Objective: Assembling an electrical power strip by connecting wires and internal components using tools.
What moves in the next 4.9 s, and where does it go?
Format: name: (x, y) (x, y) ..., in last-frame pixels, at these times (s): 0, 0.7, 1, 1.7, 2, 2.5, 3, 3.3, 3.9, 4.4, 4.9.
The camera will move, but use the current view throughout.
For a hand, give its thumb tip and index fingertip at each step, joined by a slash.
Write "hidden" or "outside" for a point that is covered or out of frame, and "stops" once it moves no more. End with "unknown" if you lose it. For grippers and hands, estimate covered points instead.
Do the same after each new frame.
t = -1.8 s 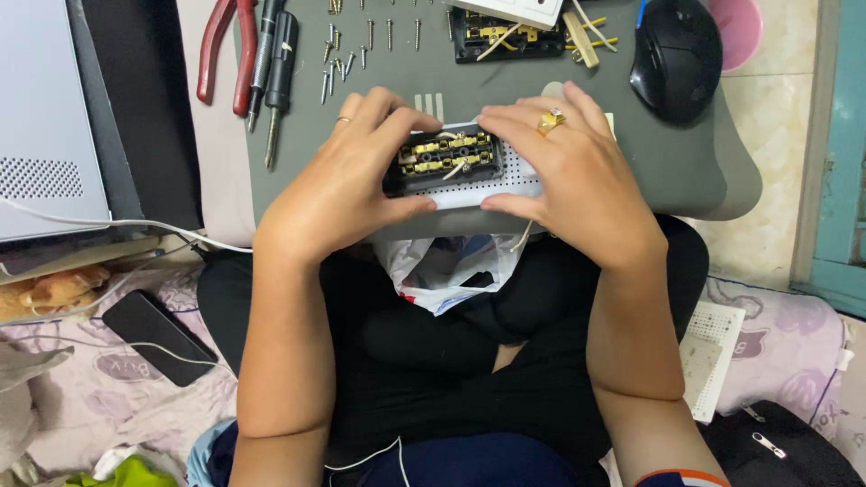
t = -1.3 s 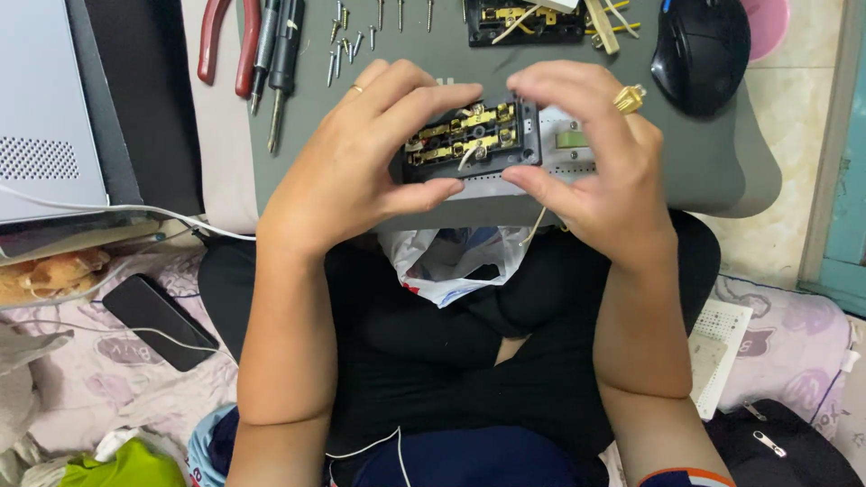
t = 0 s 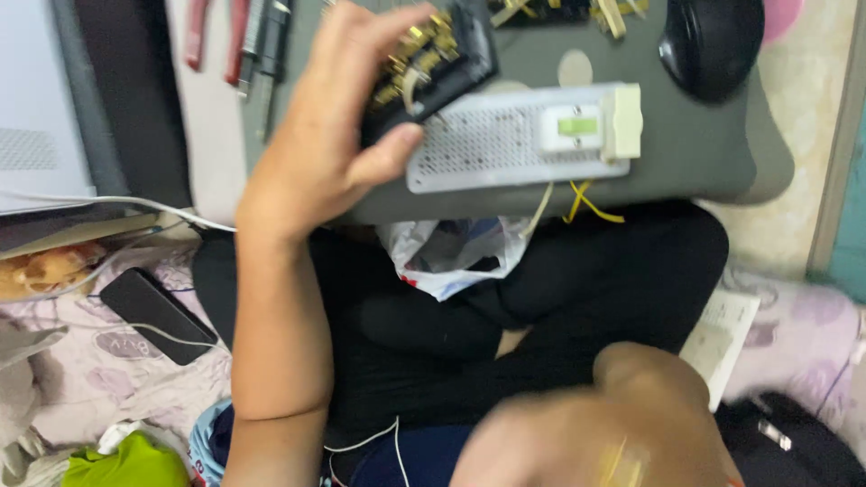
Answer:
black socket base with brass contacts: (426, 68) (408, 62) (432, 46) (431, 59) (445, 66) (449, 77) (444, 82) (449, 91) (483, 128) (497, 114) (496, 106)
left hand: (421, 127)/(421, 24) (415, 92)/(369, 35) (423, 89)/(396, 15) (413, 110)/(403, 7) (431, 112)/(425, 9) (435, 128)/(435, 16) (427, 130)/(437, 22) (432, 137)/(449, 38) (448, 178)/(446, 81) (422, 153)/(413, 146) (431, 150)/(420, 159)
right hand: (532, 350)/(489, 336) (588, 232)/(633, 141) (589, 172)/(615, 79) (500, 132)/(508, 82) (453, 113)/(457, 101) (454, 119)/(457, 115) (453, 120)/(453, 108) (474, 146)/(480, 114) (461, 172)/(469, 67) (474, 150)/(478, 66) (471, 144)/(478, 62)

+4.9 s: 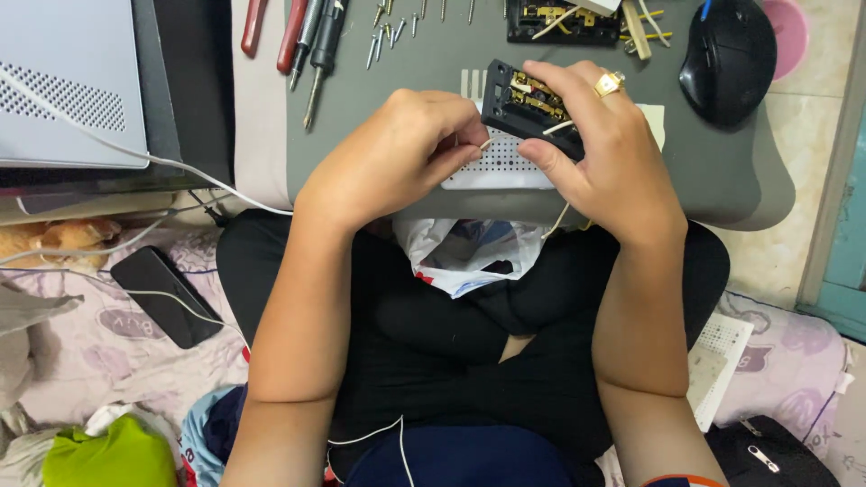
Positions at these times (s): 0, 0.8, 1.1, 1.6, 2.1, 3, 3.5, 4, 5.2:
black socket base with brass contacts: (541, 108) (547, 123) (541, 146) (515, 138) (507, 124) (510, 151) (509, 102) (540, 103) (565, 117)
white perforated board with green switch: (539, 157) (547, 149) (558, 147) (546, 146) (537, 155) (588, 149) (603, 41) (620, 51) (654, 61)
left hand: (474, 145)/(464, 152) (474, 197)/(474, 92) (481, 203)/(489, 86) (476, 201)/(482, 85) (504, 164)/(498, 98) (499, 189)/(497, 115) (516, 150)/(463, 52) (554, 133)/(515, 65) (560, 157)/(515, 99)
right hand: (517, 140)/(528, 68) (520, 156)/(532, 79) (513, 186)/(531, 102) (505, 180)/(512, 96) (530, 211)/(550, 71) (530, 185)/(595, 90) (594, 145)/(625, 61) (615, 100)/(600, 36) (585, 144)/(617, 65)

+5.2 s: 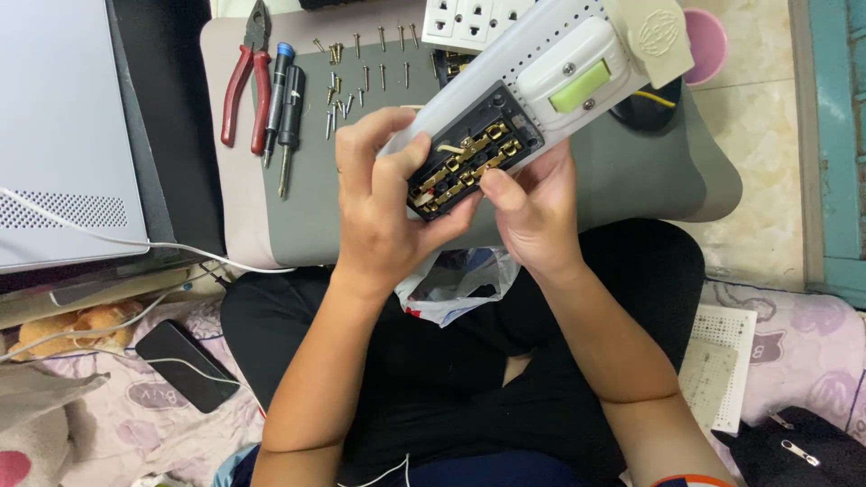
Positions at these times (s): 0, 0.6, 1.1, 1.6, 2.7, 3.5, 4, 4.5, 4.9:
black socket base with brass contacts: (467, 154) (468, 155) (473, 152) (505, 128) (489, 149) (493, 145) (496, 138) (500, 142) (498, 146)
white perforated board with green switch: (532, 97) (531, 98) (535, 97) (572, 79) (549, 93) (550, 89) (547, 87) (559, 83) (558, 88)
left hand: (472, 186)/(418, 148) (475, 185)/(423, 147) (478, 183)/(428, 148) (430, 178)/(434, 132) (438, 200)/(432, 165) (449, 195)/(432, 171) (447, 191)/(439, 163) (446, 190)/(440, 163) (443, 195)/(437, 170)
right hand: (485, 173)/(507, 105) (489, 171)/(508, 100) (484, 172)/(504, 105) (523, 142)/(553, 76) (499, 164)/(520, 88) (513, 150)/(549, 75) (520, 148)/(541, 81) (518, 155)/(547, 81) (511, 164)/(539, 86)

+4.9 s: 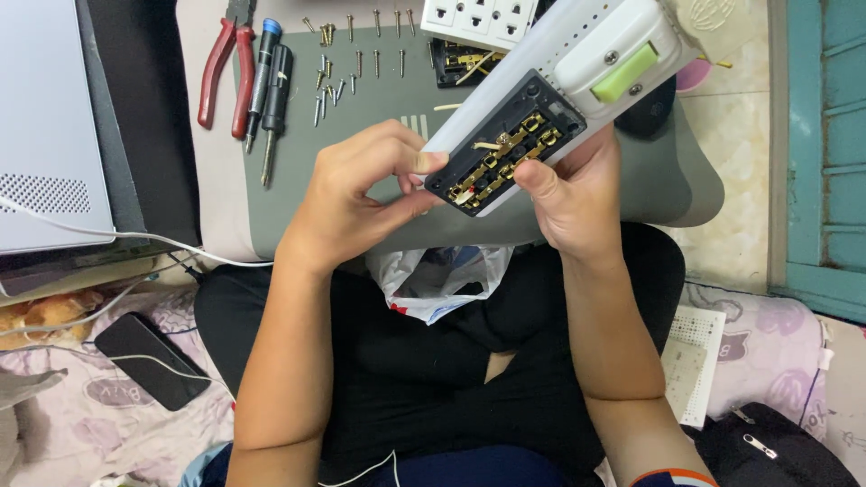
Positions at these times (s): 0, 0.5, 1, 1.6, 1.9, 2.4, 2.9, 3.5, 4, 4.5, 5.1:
black socket base with brass contacts: (505, 143) (506, 138) (521, 127) (497, 136) (530, 109) (530, 108) (531, 106) (527, 105) (524, 107) (530, 107) (534, 105)
white perforated board with green switch: (571, 88) (567, 83) (579, 81) (554, 81) (598, 80) (600, 84) (599, 82) (590, 79) (587, 80) (596, 81) (598, 79)
black screwdriver: (273, 115) (273, 115) (273, 115) (273, 115) (273, 115) (273, 115) (273, 115) (274, 100) (367, 154) (392, 168) (402, 170)
left hand: (443, 191)/(441, 166) (416, 179)/(424, 151) (290, 84)/(300, 68) (356, 99)/(338, 91) (422, 134)/(408, 155) (478, 169)/(465, 177) (471, 168)/(472, 162) (277, 110)/(257, 86) (382, 164)/(273, 99) (408, 177)/(307, 137) (417, 181)/(320, 148)
right hand: (519, 163)/(549, 84) (524, 154)/(560, 73) (535, 138)/(579, 71) (515, 141)/(540, 87) (549, 122)/(583, 74) (550, 122)/(589, 82) (554, 112)/(586, 77) (548, 107)/(583, 73) (543, 100)/(588, 69) (551, 98)/(595, 65) (552, 103)/(597, 72)

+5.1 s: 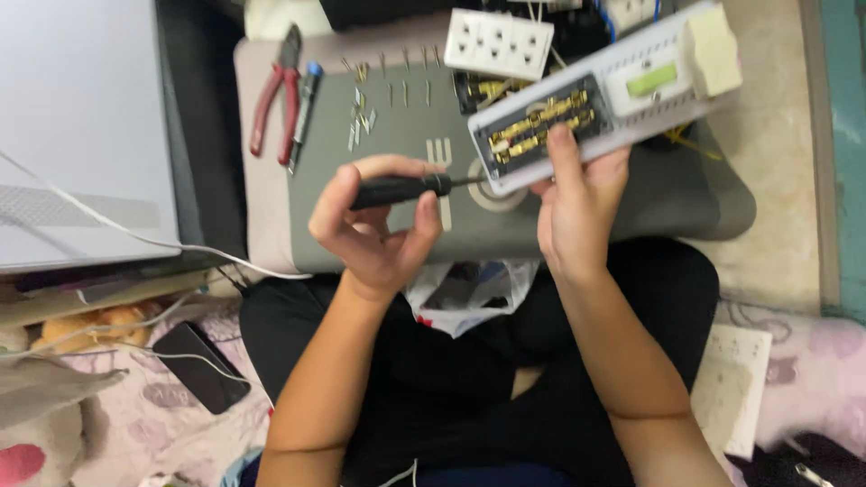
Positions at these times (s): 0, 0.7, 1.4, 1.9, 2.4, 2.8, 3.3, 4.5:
black socket base with brass contacts: (544, 126) (539, 128) (535, 129) (532, 129) (515, 137) (523, 135) (530, 131) (497, 155)
white perforated board with green switch: (604, 100) (599, 104) (595, 105) (592, 106) (572, 107) (581, 105) (590, 107) (540, 121)
black screwdriver: (417, 187) (443, 187) (444, 186) (445, 192) (435, 201) (431, 199) (436, 198) (425, 226)
small silver screw: (494, 176) (492, 175) (490, 178) (489, 177) (481, 182) (485, 181) (497, 176) (480, 202)
left hand: (431, 197)/(345, 169) (455, 197)/(404, 180) (440, 199)/(443, 192) (438, 202)/(447, 196) (431, 211)/(446, 184) (439, 212)/(434, 167) (428, 209)/(438, 188) (425, 232)/(422, 223)
right hand: (560, 124)/(604, 93) (557, 124)/(599, 95) (547, 132)/(590, 105) (535, 137)/(587, 109) (516, 143)/(566, 113) (522, 142)/(575, 108) (529, 143)/(591, 107) (491, 159)/(538, 132)

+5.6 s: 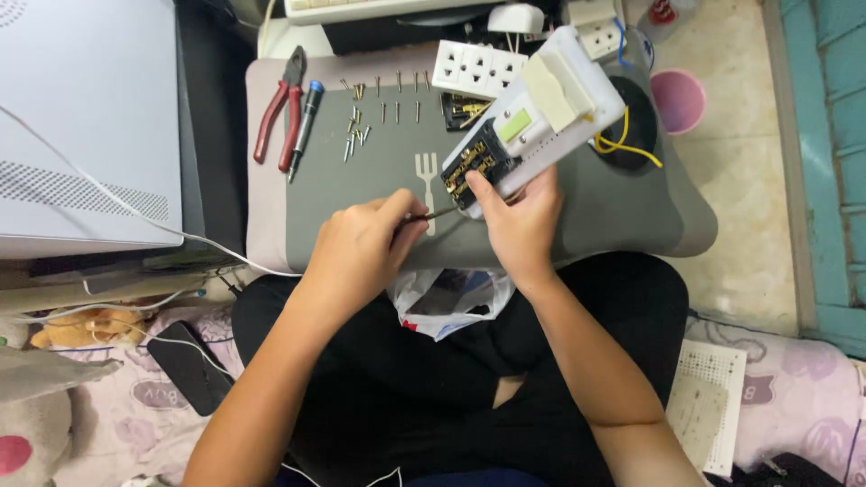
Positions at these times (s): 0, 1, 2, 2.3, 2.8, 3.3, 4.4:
black socket base with brass contacts: (478, 164) (539, 155) (510, 161) (489, 172) (476, 178) (477, 179) (462, 195)
white perforated board with green switch: (518, 134) (593, 110) (554, 114) (530, 123) (507, 135) (510, 138) (493, 151)
black screwdriver: (410, 219) (420, 203) (396, 166) (404, 155) (404, 155) (404, 155) hidden
small silver screw: hidden hidden hidden hidden hidden (415, 136) (432, 147)
left hand: (419, 228)/(416, 217) (397, 151)/(402, 143) (386, 183)/(371, 157) (369, 122)/(357, 117) (408, 159)/(399, 157) (405, 137)/(415, 127) (430, 151)/(433, 140)
right hand: (477, 174)/(515, 153) (555, 160)/(603, 97) (524, 168)/(563, 105) (498, 177)/(533, 120) (491, 178)/(518, 121) (482, 187)/(520, 115) (476, 211)/(503, 140)

